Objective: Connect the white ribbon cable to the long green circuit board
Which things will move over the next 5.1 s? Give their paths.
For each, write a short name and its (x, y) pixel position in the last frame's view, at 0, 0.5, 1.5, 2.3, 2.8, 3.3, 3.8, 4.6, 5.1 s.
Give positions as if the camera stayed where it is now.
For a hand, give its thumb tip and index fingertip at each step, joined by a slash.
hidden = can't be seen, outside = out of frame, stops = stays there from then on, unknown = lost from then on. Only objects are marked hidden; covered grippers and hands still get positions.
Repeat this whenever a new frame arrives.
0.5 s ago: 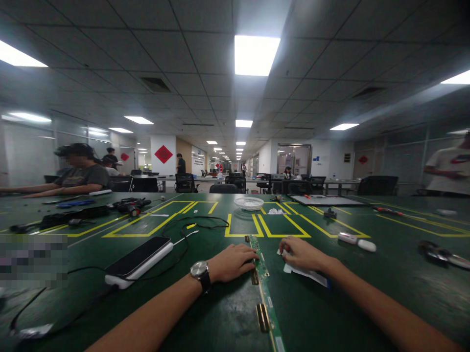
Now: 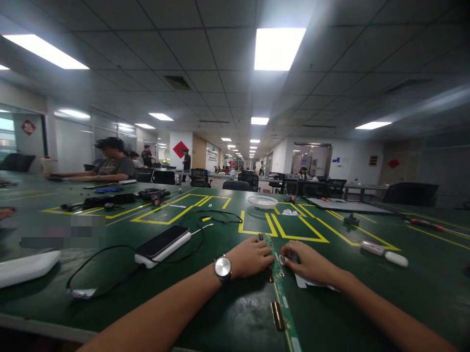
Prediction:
long green circuit board: (280, 286) (280, 287) (280, 286) (280, 291) (278, 298) (280, 297) (282, 299) (276, 286) (272, 250)
white ribbon cable: (308, 284) (313, 284) (311, 287) (296, 279) (296, 279) (297, 280) (298, 280) (307, 277) (317, 273)
left hand: (271, 266)/(273, 262) (271, 264)/(274, 261) (268, 264)/(275, 263) (270, 267)/(276, 268) (299, 306)/(304, 313) (286, 270)/(291, 261) (275, 272)/(269, 263) (270, 261)/(274, 257) (264, 246)/(268, 245)

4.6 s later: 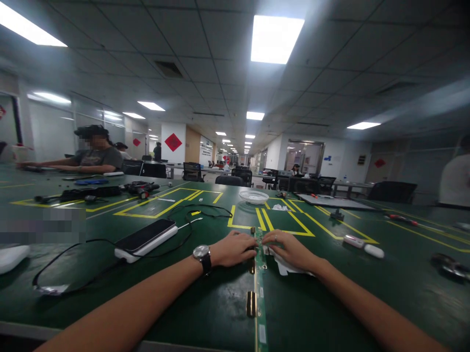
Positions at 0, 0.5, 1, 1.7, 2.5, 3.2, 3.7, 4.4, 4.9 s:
long green circuit board: (261, 277) (259, 243) (261, 237) (262, 237) (251, 262) (261, 274) (261, 274) (264, 275) (251, 262)
white ribbon cable: (289, 268) (301, 264) (297, 267) (297, 267) (297, 267) (300, 273) (296, 271) (289, 263) (304, 270)
left hand: (257, 253)/(260, 249) (252, 239)/(255, 238) (254, 252)/(257, 247) (255, 249)/(257, 245) (259, 259)/(263, 254) (263, 259)/(269, 253) (263, 262)/(270, 256) (261, 261)/(270, 255) (261, 250)/(266, 245)
right hand: (271, 247)/(262, 248) (286, 241)/(277, 238) (284, 242)/(284, 235) (278, 242)/(274, 236) (288, 247)/(291, 245) (277, 250)/(276, 250) (275, 249)/(273, 248) (273, 247)/(271, 249) (282, 243)/(270, 245)

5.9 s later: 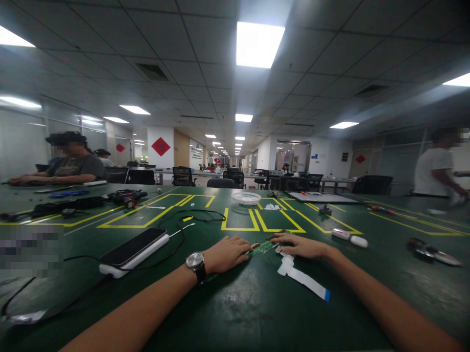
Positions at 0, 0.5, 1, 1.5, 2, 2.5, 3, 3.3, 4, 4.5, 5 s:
long green circuit board: (256, 249) (255, 250) (268, 278) (269, 278) (268, 279) (264, 279) (262, 279) (262, 278) (254, 246) (257, 244) (258, 245)
white ribbon cable: (303, 279) (301, 276) (301, 275) (297, 275) (296, 276) (293, 272) (289, 270) (288, 267) (290, 270) (290, 269) (301, 272)
left hand: (249, 258)/(255, 253) (251, 253)/(256, 249) (253, 260)/(260, 254) (255, 264)/(261, 258) (254, 264)/(261, 259) (253, 263)/(262, 258) (253, 263)/(262, 259) (250, 255)/(260, 251) (248, 248)/(253, 246) (247, 256)/(253, 253) (247, 256)/(253, 253)
right hand: (280, 249)/(270, 240) (271, 248)/(263, 244) (275, 245)/(270, 240) (272, 253)/(268, 248) (270, 255)/(264, 250) (268, 254)/(264, 250) (268, 255)/(263, 252) (269, 246)/(258, 248) (274, 245)/(272, 240) (275, 248)/(271, 239) (278, 244)/(272, 237)

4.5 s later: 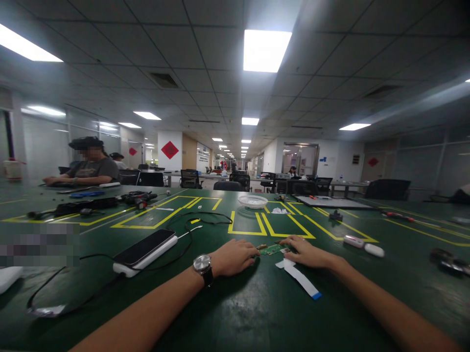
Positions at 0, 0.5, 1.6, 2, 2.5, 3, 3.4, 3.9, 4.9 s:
long green circuit board: (264, 249) (266, 250) (270, 278) (270, 277) (271, 277) (269, 276) (270, 276) (270, 250) (269, 250)
white ribbon cable: (300, 277) (311, 281) (313, 283) (306, 279) (303, 278) (293, 272) (298, 272) (297, 281) (305, 286)
left hand: (254, 261)/(260, 258) (255, 261)/(261, 258) (262, 269)/(272, 264) (264, 270)/(273, 264) (263, 271)/(272, 265) (263, 269)/(273, 265) (261, 265)/(271, 260) (260, 256)/(269, 252) (258, 266)/(268, 257)
right hand: (283, 254)/(279, 244) (287, 249)/(280, 242) (288, 258)/(284, 249) (282, 258)/(277, 252) (278, 257)/(272, 249) (276, 257)/(271, 252) (278, 250)/(266, 253) (287, 249)/(280, 248) (287, 260)/(281, 246)

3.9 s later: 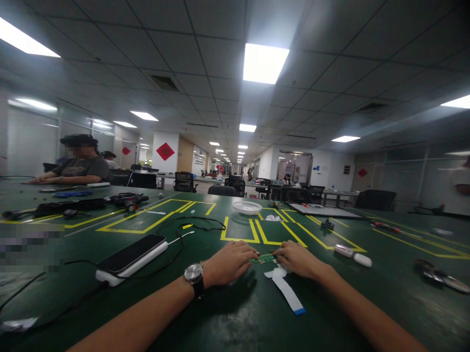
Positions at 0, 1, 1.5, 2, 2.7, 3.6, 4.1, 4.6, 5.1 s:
long green circuit board: (261, 258) (260, 258) (256, 259) (260, 294) (259, 293) (259, 293) (253, 293) stops
white ribbon cable: (287, 290) (295, 296) (286, 290) (284, 288) (291, 297) (292, 297) (290, 293) (287, 291) (289, 289)
left hand: (251, 265)/(261, 261) (249, 275)/(259, 265) (250, 267)/(260, 257) (251, 271)/(259, 265) (251, 275)/(256, 271) (251, 275)/(256, 270) (249, 276)/(258, 271) (247, 271)/(259, 269) (247, 255)/(252, 257)
right hand: (279, 257)/(272, 256) (278, 269)/(273, 255) (269, 261)/(261, 257) (267, 258)/(265, 258) (267, 271)/(265, 268) (267, 271)/(266, 268) (264, 271)/(261, 267) (263, 271)/(260, 269) (263, 266)/(249, 266)

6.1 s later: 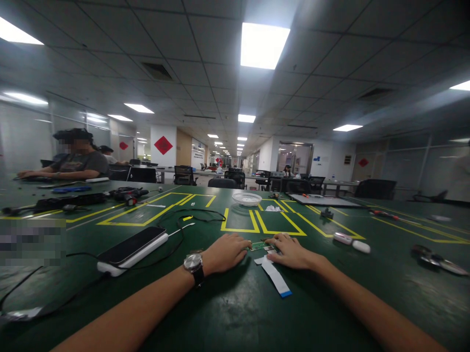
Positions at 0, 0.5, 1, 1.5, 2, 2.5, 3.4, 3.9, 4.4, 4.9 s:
long green circuit board: (256, 246) (257, 246) (255, 246) (242, 276) (251, 277) (251, 277) (250, 279) (250, 277) (249, 277) (257, 247)
white ribbon cable: (275, 276) (288, 288) (290, 282) (290, 284) (291, 283) (288, 282) (285, 275) (285, 273) (290, 273) (279, 275)
left hand: (246, 251)/(251, 250) (247, 256)/(251, 254) (247, 254)/(253, 253) (249, 252)/(254, 251) (249, 261)/(258, 260) (250, 262)/(258, 260) (249, 263)/(259, 260) (250, 263)/(260, 260) (250, 249)/(255, 250) (250, 252)/(253, 251)
right hand: (267, 256)/(265, 241) (270, 269)/(264, 243) (264, 250)/(261, 243) (263, 261)/(253, 255) (268, 261)/(267, 254) (268, 258)/(267, 256) (266, 256)/(263, 254) (265, 256)/(264, 255) (267, 250)/(254, 252) (269, 253)/(268, 242)

